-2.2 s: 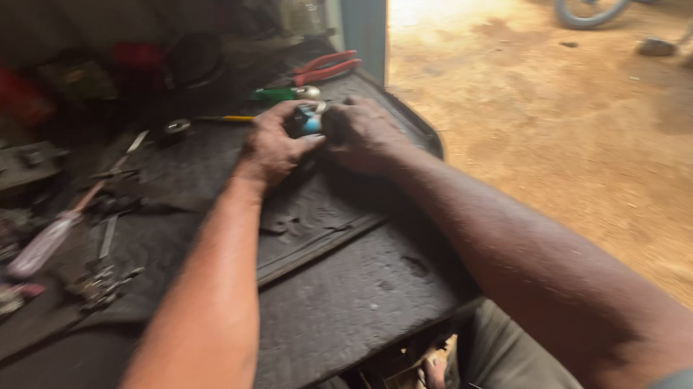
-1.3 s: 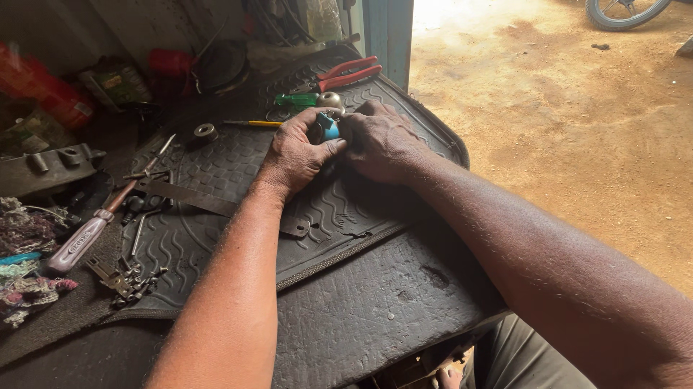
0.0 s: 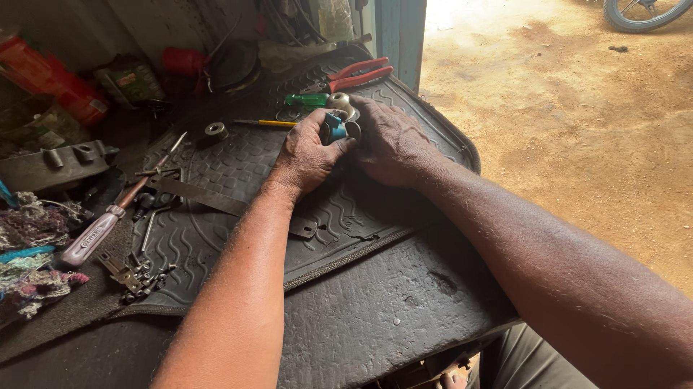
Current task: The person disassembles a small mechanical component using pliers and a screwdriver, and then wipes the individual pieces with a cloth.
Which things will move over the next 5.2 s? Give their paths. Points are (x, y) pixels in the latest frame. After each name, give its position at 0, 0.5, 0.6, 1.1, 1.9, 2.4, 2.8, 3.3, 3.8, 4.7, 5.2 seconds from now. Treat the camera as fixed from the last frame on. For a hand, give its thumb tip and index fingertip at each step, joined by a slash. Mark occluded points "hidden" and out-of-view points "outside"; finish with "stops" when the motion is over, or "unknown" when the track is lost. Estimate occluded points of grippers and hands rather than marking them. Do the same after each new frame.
small blue mechanical component with metal flange: (338, 129) (339, 129) (338, 129) (338, 134) (340, 137) (337, 135) (340, 137) (331, 136) (321, 136) (294, 90) (336, 94)
dark frayed cleaning rag: hidden hidden hidden hidden hidden hidden (367, 128) (363, 141) hidden hidden hidden
long flat metal blade: (231, 205) (231, 205) (231, 205) (231, 205) (231, 205) (231, 205) (231, 205) (231, 205) (231, 205) (261, 199) (345, 33)
left hand: (356, 140)/(346, 117) (355, 144)/(345, 116) (355, 145)/(345, 113) (367, 156)/(344, 105) (352, 154)/(340, 118) (346, 153)/(347, 119) (352, 156)/(344, 118) (360, 162)/(361, 119) (335, 152)/(324, 119) (309, 88)/(306, 84) (335, 71)/(345, 72)
right hand: (352, 152)/(355, 94) (351, 152)/(352, 96) (350, 150)/(350, 89) (359, 149)/(346, 81) (365, 147)/(362, 114) (353, 141)/(352, 147) (380, 114)/(367, 112) (361, 124)/(359, 129) (336, 142)/(364, 133) (308, 212)/(308, 196) (357, 128)/(348, 125)

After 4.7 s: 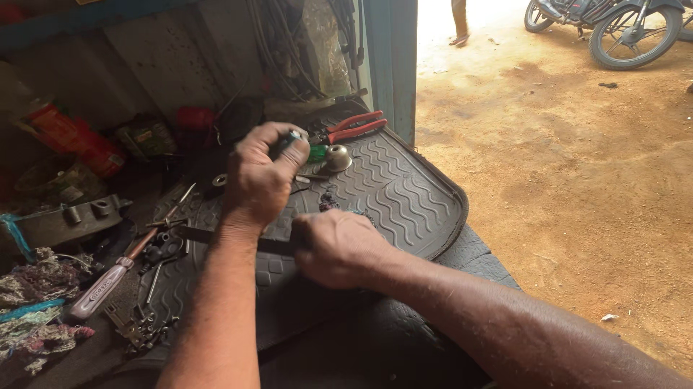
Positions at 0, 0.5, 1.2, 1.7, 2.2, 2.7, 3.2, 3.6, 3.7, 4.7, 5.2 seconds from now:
small blue mechanical component with metal flange: (290, 144) (326, 152) (329, 191) (324, 186) (317, 187) stops
long flat metal blade: (260, 244) (336, 92) (329, 128) (291, 140) (310, 132) (306, 133) (289, 144) (296, 153) (284, 136) (270, 143) (272, 146)
left hand: (304, 142)/(301, 138) (325, 133)/(334, 131) (338, 185)/(338, 179) (337, 183)/(339, 179) (326, 181)/(332, 176) (324, 188)/(328, 177) (322, 186)/(328, 179) (319, 183)/(325, 177) (320, 185)/(326, 177) (312, 175)/(321, 173) (320, 183)/(326, 176)
right hand: (304, 255)/(305, 239) (350, 175)/(341, 171) (359, 163)/(362, 164) (352, 175)/(349, 157) (367, 171)/(367, 167) (376, 170)/(376, 160) (371, 181)/(366, 171) (363, 179)/(351, 165) (364, 172)/(356, 166) (361, 175)/(347, 165) (361, 173)/(350, 164)

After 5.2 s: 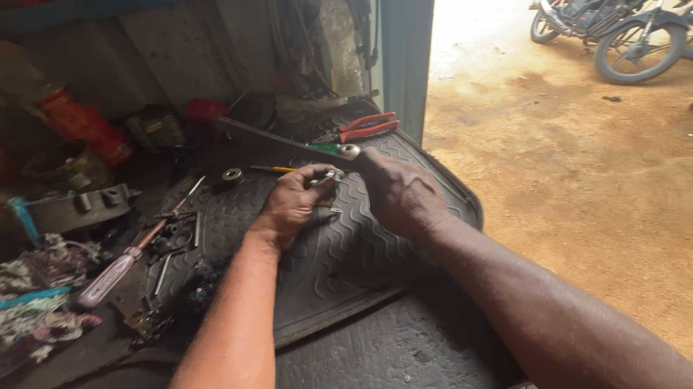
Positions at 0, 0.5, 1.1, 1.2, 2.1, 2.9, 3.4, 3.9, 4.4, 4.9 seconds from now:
small blue mechanical component with metal flange: (326, 188) (326, 189) (324, 188) (323, 188) (333, 189) (334, 189) (339, 188) (338, 189) (340, 193) (311, 175)
long flat metal blade: (288, 143) (285, 153) (283, 148) (285, 152) (298, 136) (282, 162) (290, 158) (293, 157) (304, 143) (353, 118)
left hand: (334, 182)/(339, 175) (337, 181)/(343, 176) (331, 176)/(339, 174) (328, 176)/(336, 174) (343, 182)/(349, 175) (353, 197)/(353, 189) (358, 194)/(352, 181) (357, 195)/(350, 181) (363, 206)/(359, 179) (323, 168)/(321, 159)
right hand: (376, 173)/(366, 164) (370, 176)/(358, 163) (363, 180)/(351, 163) (369, 184)/(353, 161) (369, 176)/(370, 167) (363, 192)/(359, 177) (374, 184)/(352, 154) (369, 186)/(359, 166) (354, 187)/(360, 174) (380, 162)/(385, 153)

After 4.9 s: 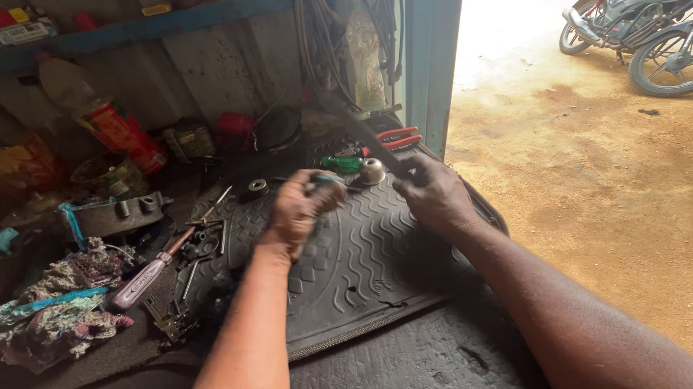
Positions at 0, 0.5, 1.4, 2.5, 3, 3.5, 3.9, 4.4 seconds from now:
small blue mechanical component with metal flange: (326, 190) (343, 200) (352, 206) (348, 205) stops
long flat metal blade: (367, 136) (367, 209) stops
red-handled pliers: (384, 143) (384, 143) (390, 136) (437, 135) (386, 186) (400, 195) (401, 196) (405, 189)
left hand: (338, 184)/(336, 175) (361, 205)/(358, 195) (376, 225)/(369, 203) (375, 222)/(349, 184) (372, 226)/(356, 184) stops
right hand: (393, 179)/(398, 170) (364, 174)/(364, 180) (402, 144)/(416, 147) (432, 153)/(419, 145) (398, 192)/(391, 179) (406, 215)/(415, 204) (408, 207)/(403, 197) (410, 210)/(409, 200)

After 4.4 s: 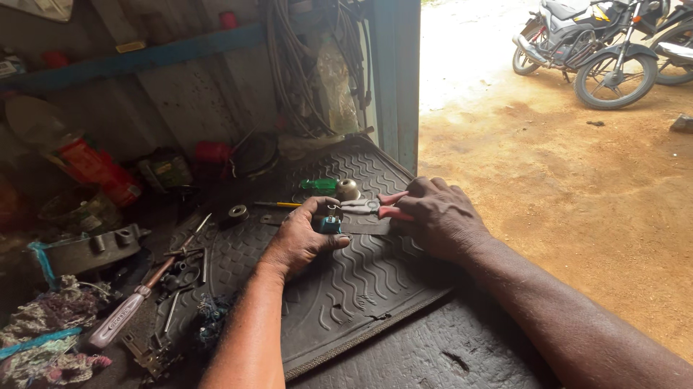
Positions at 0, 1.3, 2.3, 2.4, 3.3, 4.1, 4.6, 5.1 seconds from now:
red-handled pliers: (380, 206) (374, 220) (384, 207) (384, 206) (385, 203) (387, 201) (373, 199) (367, 199)
left hand: (349, 245)/(338, 206) (352, 247)/(342, 207) (356, 237)/(327, 202) (355, 234)/(325, 201) (338, 216)/(322, 199) (349, 236)/(323, 208) (361, 242)/(335, 206) (361, 242)/(336, 203)
right hand: (388, 227)/(387, 217) (379, 226)/(393, 199) (415, 201)/(407, 185) (417, 206)/(410, 188) (391, 207)/(419, 202) (390, 203)/(412, 209) (379, 208)/(394, 192) (375, 210)/(396, 192)

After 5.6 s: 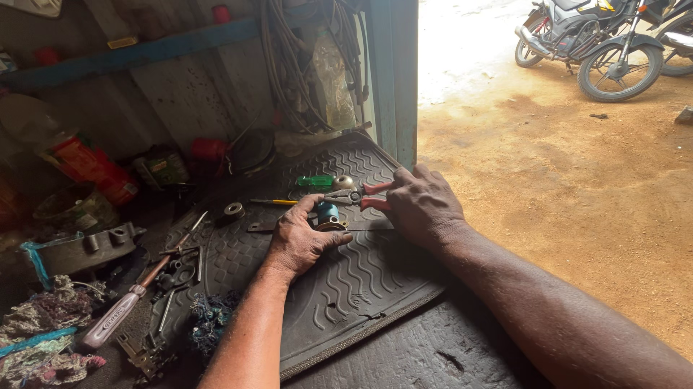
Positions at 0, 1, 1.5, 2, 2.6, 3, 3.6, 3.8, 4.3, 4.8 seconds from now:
right hand: (375, 209)/(390, 205) (379, 215)/(383, 200) (372, 210)/(392, 199) (375, 209)/(386, 195) (370, 213)/(372, 195) (371, 212)/(369, 201) (377, 209)/(390, 194) (377, 211)/(388, 194) (384, 208)/(372, 207) (375, 209)/(390, 197)

